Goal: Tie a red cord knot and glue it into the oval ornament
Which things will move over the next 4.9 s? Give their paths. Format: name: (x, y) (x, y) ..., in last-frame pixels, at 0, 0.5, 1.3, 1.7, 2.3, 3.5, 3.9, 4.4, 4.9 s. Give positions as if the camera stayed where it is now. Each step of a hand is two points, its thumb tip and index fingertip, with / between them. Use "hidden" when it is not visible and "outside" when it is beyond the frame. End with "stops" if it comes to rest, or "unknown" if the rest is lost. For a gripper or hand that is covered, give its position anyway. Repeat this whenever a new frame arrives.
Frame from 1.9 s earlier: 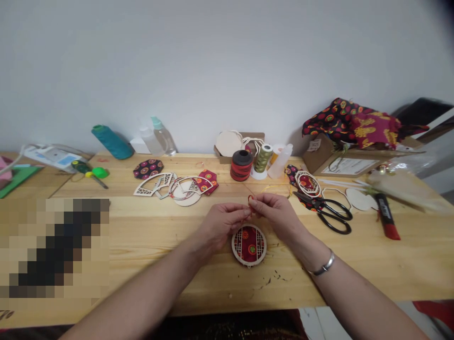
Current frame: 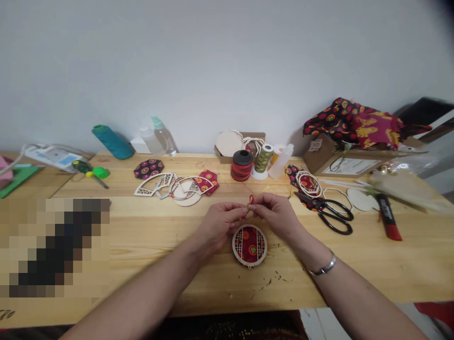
red cord: (251, 202) (252, 202) (251, 202) (252, 200) (249, 203) (244, 200) (243, 201) (243, 202) (241, 199)
left hand: (252, 210)/(251, 211) (251, 207)/(252, 210) (249, 218)/(256, 215) (242, 207)/(245, 204) (246, 214)/(250, 198) (249, 204)/(248, 205) (246, 203)/(246, 203) (246, 204)/(247, 204) (243, 201)/(244, 203)
right hand: (248, 207)/(250, 208) (253, 202)/(252, 207) (249, 202)/(252, 205) (251, 202)/(253, 205) (253, 205)/(250, 208) (253, 203)/(248, 207) (248, 212)/(246, 212) (245, 222)/(244, 227) (251, 201)/(252, 192)

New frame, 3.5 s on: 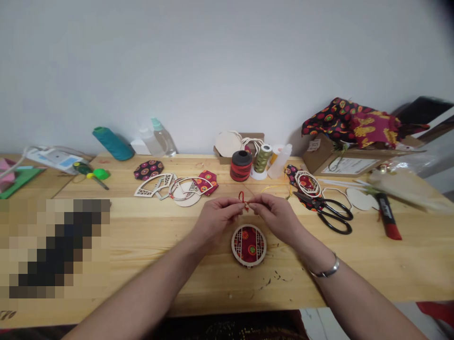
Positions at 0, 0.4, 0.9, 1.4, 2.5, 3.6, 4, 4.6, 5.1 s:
left hand: (248, 204)/(247, 205) (245, 203)/(245, 203) (245, 204)/(246, 204) (242, 201)/(243, 202) (246, 205)/(244, 207) (253, 210)/(253, 210) (255, 214)/(257, 219) (255, 212)/(258, 213) (254, 210)/(255, 212)
right hand: (252, 203)/(247, 207) (247, 212)/(245, 212) (244, 222)/(243, 226) (250, 201)/(251, 192) (248, 213)/(244, 212) (248, 197)/(243, 208) (244, 205)/(245, 209) (243, 211)/(241, 212) (247, 207)/(248, 209)

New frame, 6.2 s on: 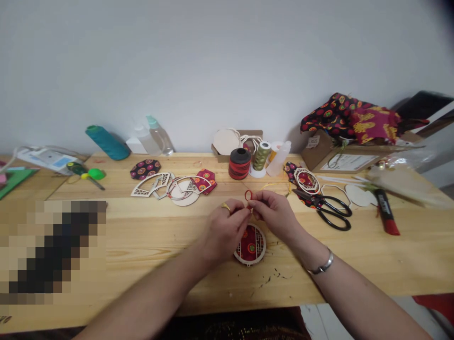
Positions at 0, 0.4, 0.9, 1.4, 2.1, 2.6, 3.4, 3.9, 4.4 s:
left hand: (248, 214)/(253, 214) (249, 219)/(254, 215) (240, 204)/(241, 204) (249, 212)/(255, 206) (247, 210)/(251, 210) (251, 210)/(251, 210) (246, 203)/(245, 206) (244, 201)/(244, 202) (243, 202)/(243, 203)
right hand: (248, 201)/(251, 206) (247, 201)/(250, 206) (248, 201)/(251, 204) (248, 205)/(247, 207) (247, 204)/(247, 208) (246, 201)/(249, 205) (247, 204)/(243, 204) (247, 205)/(246, 208) (244, 217)/(244, 221)

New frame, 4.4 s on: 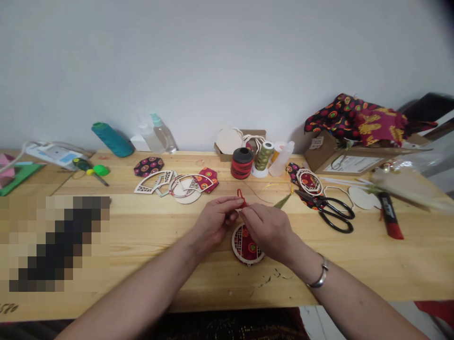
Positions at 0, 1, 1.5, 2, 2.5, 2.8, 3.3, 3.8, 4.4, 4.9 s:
right hand: (245, 216)/(245, 220) (252, 200)/(251, 203) (249, 209)/(246, 209) (247, 212)/(245, 211) (246, 215)/(244, 214) (254, 198)/(250, 202) (245, 205)/(245, 199) (246, 206)/(244, 202) (248, 208)/(245, 203) (252, 203)/(249, 205)

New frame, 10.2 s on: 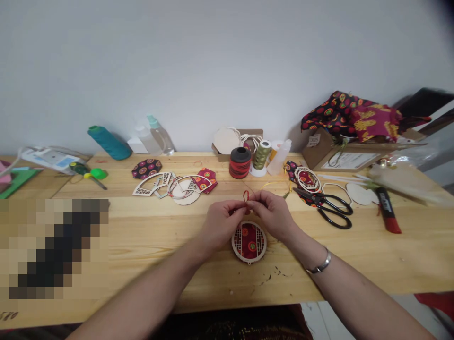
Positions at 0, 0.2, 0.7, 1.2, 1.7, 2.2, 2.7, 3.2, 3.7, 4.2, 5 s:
left hand: (245, 208)/(253, 205) (244, 208)/(252, 208) (245, 209)/(252, 207) (243, 207)/(251, 206) (248, 208)/(251, 207) (249, 209)/(249, 210) (248, 204)/(247, 207) (247, 201)/(245, 206) stops
right hand: (249, 202)/(248, 206) (248, 202)/(248, 205) (249, 202)/(248, 205) (248, 202)/(247, 205) (248, 201)/(247, 204) (247, 203)/(246, 205) (244, 207)/(244, 203) (248, 202)/(242, 200) (253, 199)/(250, 202) (245, 214)/(241, 210) (245, 202)/(243, 205)

